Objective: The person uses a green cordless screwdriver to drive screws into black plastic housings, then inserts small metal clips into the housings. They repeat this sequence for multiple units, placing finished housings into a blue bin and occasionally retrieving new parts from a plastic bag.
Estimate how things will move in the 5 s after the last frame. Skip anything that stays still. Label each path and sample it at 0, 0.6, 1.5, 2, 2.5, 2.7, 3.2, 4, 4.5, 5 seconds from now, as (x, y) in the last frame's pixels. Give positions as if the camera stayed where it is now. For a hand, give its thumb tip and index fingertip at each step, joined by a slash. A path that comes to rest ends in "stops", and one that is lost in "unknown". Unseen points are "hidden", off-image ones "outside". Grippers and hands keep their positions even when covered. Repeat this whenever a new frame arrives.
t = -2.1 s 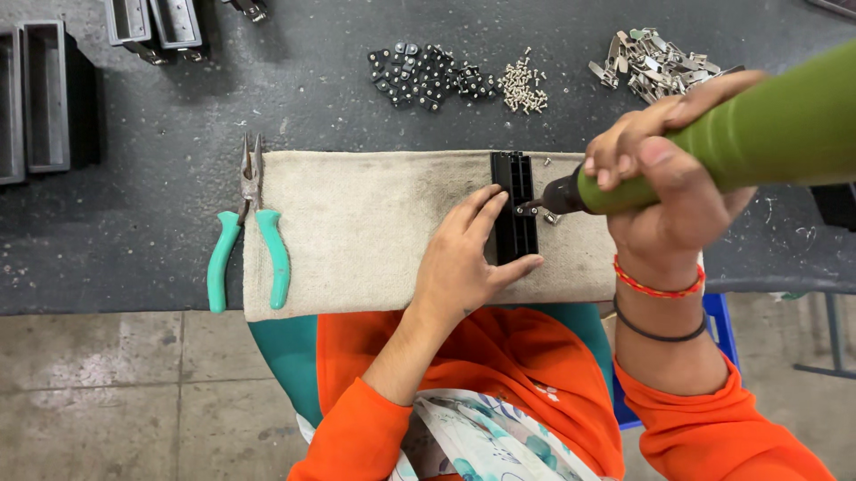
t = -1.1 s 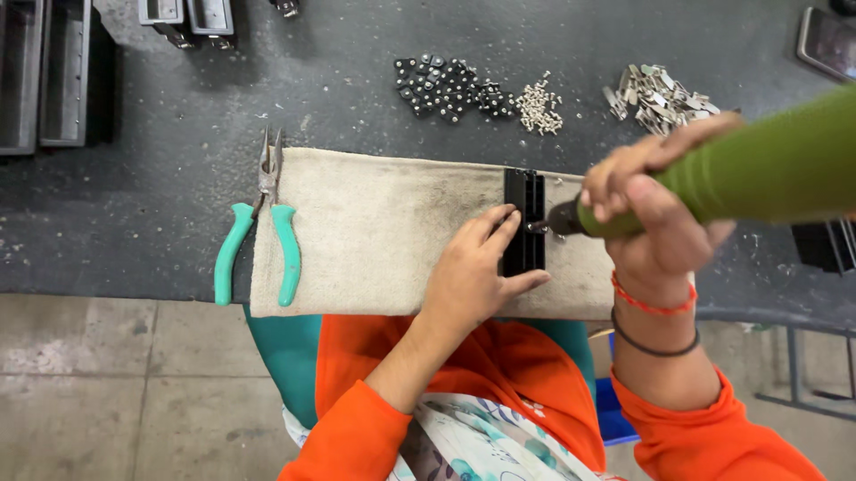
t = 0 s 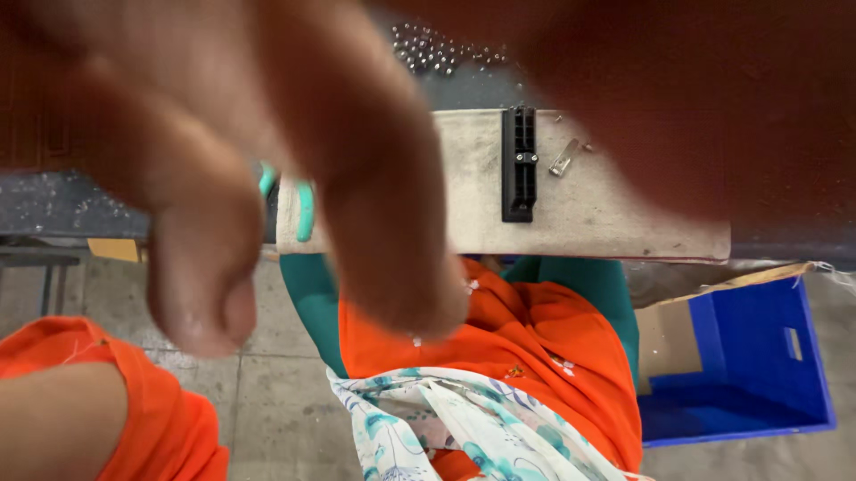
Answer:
green electric screwdriver: (785, 67) (785, 67) (785, 67) (785, 67) (785, 67) (785, 67) (785, 67) (827, 62) (748, 109) (743, 94)
black plastic housing: (519, 164) (519, 164) (519, 164) (519, 164) (519, 164) (519, 164) (516, 178) (542, 171) stops
left hand: (264, 129)/(245, 73) (329, 121)/(321, 87) (300, 91)/(293, 62) (131, 212)/(110, 95) (162, 371)/(150, 267) (170, 283)/(155, 202) (482, 209)/(463, 174) (560, 193)/(545, 138) stops
right hand: (749, 149)/(757, 117) (695, 141)/(698, 111) (717, 138)/(715, 103) (772, 165)/(767, 120) (768, 209)/(756, 157) (676, 203)/(674, 168) (520, 194)/(551, 147) (806, 37)/outside (709, 118)/(737, 87) (686, 118)/(714, 74)

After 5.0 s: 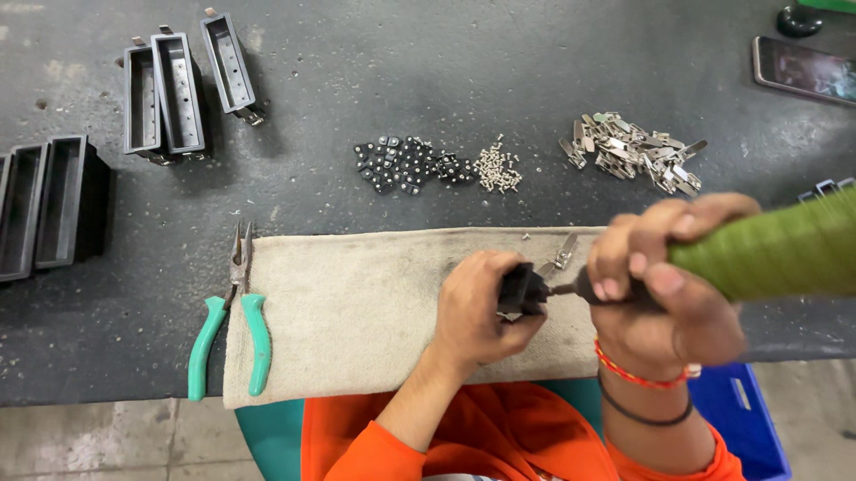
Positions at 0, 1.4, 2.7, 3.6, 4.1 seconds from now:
green electric screwdriver: (722, 261) (672, 108) stops
black plastic housing: (522, 291) (499, 294) (500, 301) stops
small metal clip: hidden hidden (570, 262) (534, 330) (548, 311)
left hand: (538, 308)/(519, 260) (518, 308)/(506, 258) (527, 304)/(501, 260) (532, 308)/(503, 262) (532, 310)/(503, 263)
right hand: (667, 272)/(687, 229) (566, 163)/(579, 149) (576, 282)/(590, 281) (539, 349)/(549, 329) (552, 331)/(561, 324)

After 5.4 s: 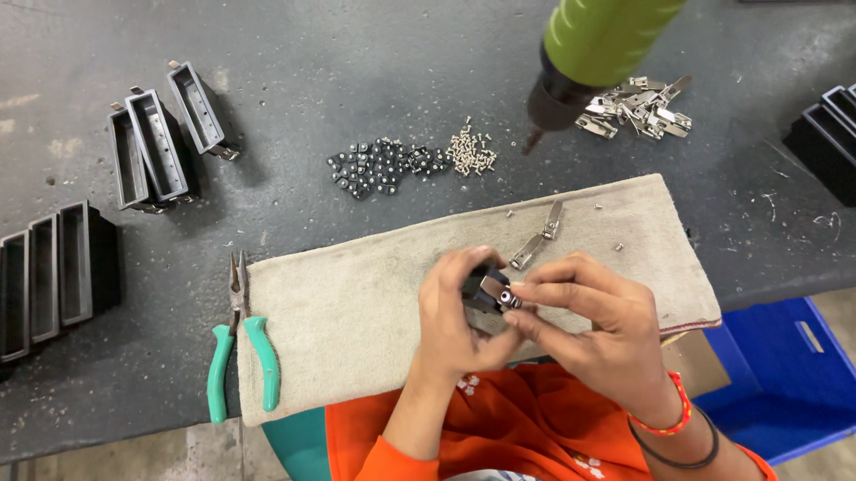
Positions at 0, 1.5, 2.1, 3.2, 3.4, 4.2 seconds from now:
green electric screwdriver: (595, 40) (595, 40) (595, 40) (595, 40) (700, 125) (689, 261)
black plastic housing: (487, 290) (500, 285) (512, 284) (516, 274) stops
small metal clip: (499, 293) (510, 283) (521, 278) (526, 267) (523, 267) (528, 261)
left hand: (521, 307)/(484, 250) (548, 278)/(507, 239) (556, 284)/(522, 228) (560, 265)/(524, 222) (554, 265)/(520, 222) (565, 271)/(527, 218)
right hand: (513, 322)/(519, 289) (504, 170)/(504, 163) (532, 286)/(529, 268) (699, 217)/(726, 186) (726, 167)/(748, 134) (797, 289)/(827, 296)

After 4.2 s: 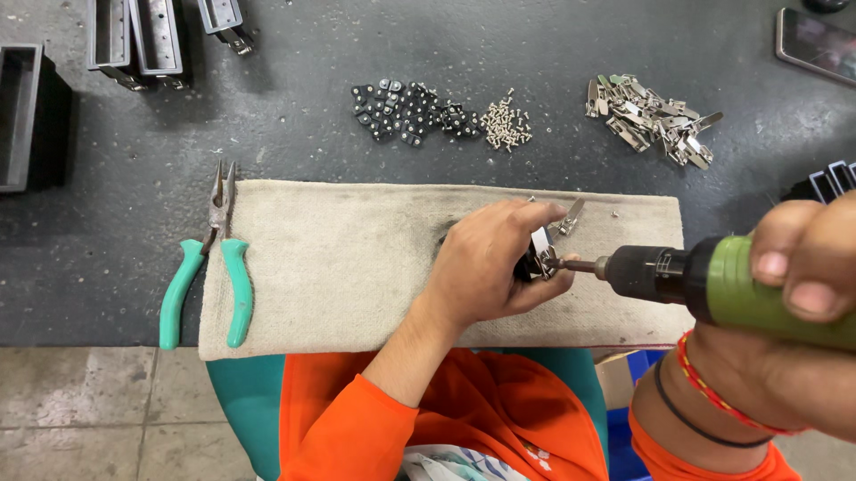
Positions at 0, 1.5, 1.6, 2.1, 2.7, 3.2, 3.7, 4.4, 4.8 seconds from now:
green electric screwdriver: (742, 283) (728, 330) (724, 312) outside outside outside outside (752, 235) (727, 252)
black plastic housing: (530, 262) (506, 262) (502, 259) (556, 246) (576, 291) (505, 310) (499, 249) (504, 254) (515, 257)
small metal clip: (543, 251) (561, 293) (553, 285) (584, 236) (606, 281) (473, 337) hidden hidden hidden
left hand: (575, 269)/(557, 207) (586, 289)/(568, 256) (581, 290)/(567, 245) (572, 258)/(548, 190) (575, 314)/(565, 241) (552, 358)/(507, 282) (515, 270)/(508, 210) (517, 275)/(503, 216) (524, 279)/(511, 217)
right hand: (801, 332)/(829, 344) (834, 354)/outside (830, 333)/(853, 334) (748, 260)/(761, 252) (614, 310)/(618, 302) (550, 280)/(514, 269) (692, 247)/(685, 202) (755, 245)/(733, 225) (772, 271)/(754, 241)

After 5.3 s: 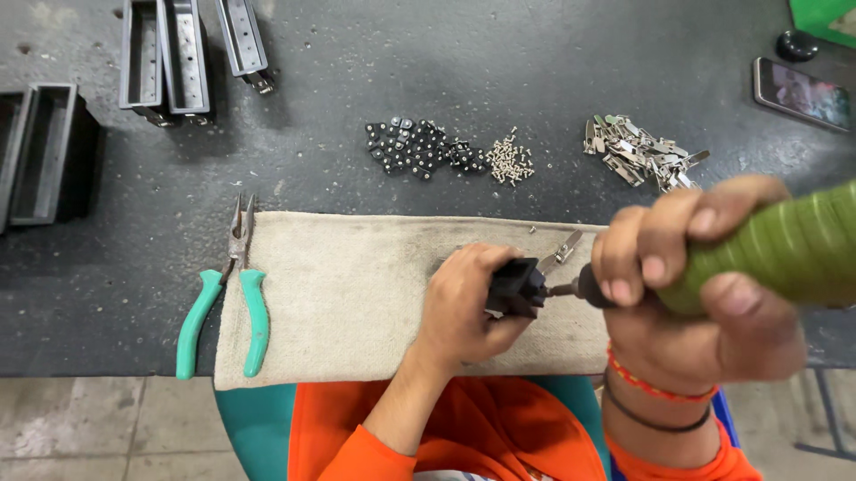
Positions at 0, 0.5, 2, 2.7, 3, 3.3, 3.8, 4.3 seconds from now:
green electric screwdriver: (729, 261) (725, 106) stops
black plastic housing: (515, 287) (504, 280) (488, 279) (489, 281) (491, 284) (501, 295) (505, 292) (503, 300)
small metal clip: hidden hidden (569, 280) (518, 281) (516, 284) (513, 292) (517, 287) (515, 296)
left hand: (526, 308)/(514, 253) (535, 290)/(511, 244) (529, 284)/(495, 241) (517, 298)/(503, 245) (520, 302)/(507, 244) (527, 290)/(523, 251) (546, 288)/(528, 249) (549, 296)/(523, 251)
right hand: (740, 286)/(707, 253) (754, 179)/(748, 156) (578, 292)/(577, 269) (517, 306)/(539, 279) (518, 310)/(536, 282) (513, 316)/(533, 291) (562, 189)/(562, 179) (519, 172)/(524, 164)

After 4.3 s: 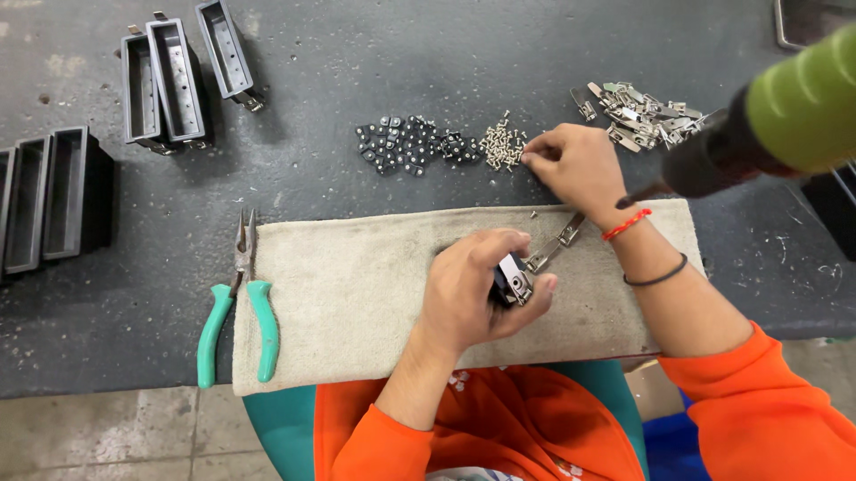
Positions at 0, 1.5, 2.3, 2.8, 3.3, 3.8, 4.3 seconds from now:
green electric screwdriver: (796, 114) (796, 114) (792, 233) (753, 280) (745, 272) (745, 261) (734, 263)
black plastic housing: (503, 285) (533, 273) stops
small metal clip: (515, 279) (543, 262) stops
left hand: (552, 277)/(517, 233) (576, 279)/(546, 216) (580, 266)/(543, 217) (583, 276)/(546, 218) (586, 278)/(549, 219) (580, 270)/(545, 218) (582, 271)/(546, 218)
right hand: (522, 154)/(526, 145) (563, 294)/(550, 265) (762, 281)/(803, 249) (731, 326)/(769, 308) (742, 314)/(783, 303) (752, 309)/(796, 301) (778, 296)/(820, 288)

